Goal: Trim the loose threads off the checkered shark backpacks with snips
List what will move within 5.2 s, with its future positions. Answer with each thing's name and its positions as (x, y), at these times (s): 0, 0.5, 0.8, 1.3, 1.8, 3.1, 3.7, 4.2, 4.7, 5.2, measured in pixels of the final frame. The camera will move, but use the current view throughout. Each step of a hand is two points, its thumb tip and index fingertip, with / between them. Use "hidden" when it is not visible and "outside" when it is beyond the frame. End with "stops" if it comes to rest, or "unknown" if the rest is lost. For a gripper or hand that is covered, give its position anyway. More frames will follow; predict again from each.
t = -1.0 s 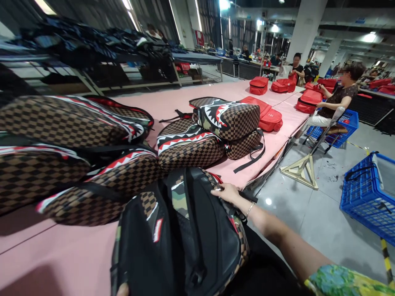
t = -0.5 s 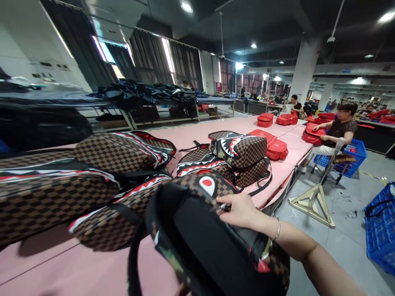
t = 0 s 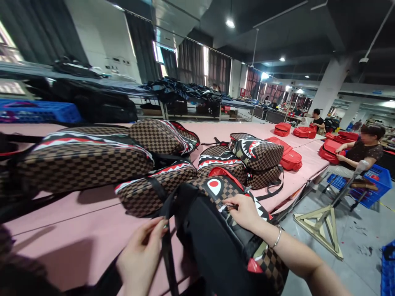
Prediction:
checkered shark backpack with camouflage panel: (223, 237) (216, 239) (216, 240) (218, 240) (218, 243) (226, 233) (217, 244) (187, 207) (169, 211) (177, 214)
red-handled thread snips: (230, 206) (222, 216) (224, 209) (220, 215) (195, 200) (239, 186) (230, 211) (237, 252) (232, 242) (190, 182)
left hand: (164, 225)/(163, 221) (185, 199)/(185, 200) (174, 205)/(179, 208) (181, 201)/(184, 201) (173, 206)/(175, 207) (183, 202)/(187, 200) (165, 210)/(169, 217) (159, 228)/(158, 230) (123, 215)/(123, 216) (151, 182)/(149, 180)
right hand: (232, 208)/(222, 204) (225, 217)/(214, 213) (223, 211)/(215, 209) (223, 218)/(212, 214) (195, 206)/(200, 195) (233, 187)/(237, 190) (223, 225)/(219, 211) (217, 265)/(213, 252) (226, 238)/(219, 242) (188, 192)/(192, 179)

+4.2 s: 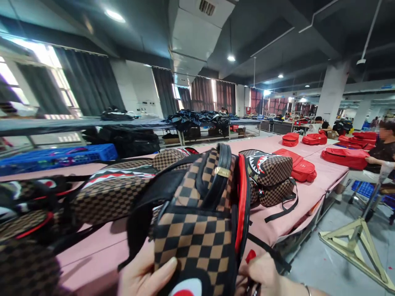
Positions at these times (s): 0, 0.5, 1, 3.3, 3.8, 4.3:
checkered shark backpack with camouflage panel: (201, 230) (185, 236) (191, 239) (198, 251) (223, 215) (210, 226)
red-handled thread snips: (253, 278) (246, 266) (201, 206) (241, 210) (248, 220) (250, 233)
left hand: (175, 254)/(175, 256) (147, 243)/(148, 242) (168, 209)/(167, 207) (183, 207)/(188, 183) unknown
right hand: (233, 294)/(229, 279) (239, 262)/(233, 267) (199, 216)/(203, 203) (237, 214)/(237, 207) (234, 223)/(240, 211) (234, 241)/(238, 222)

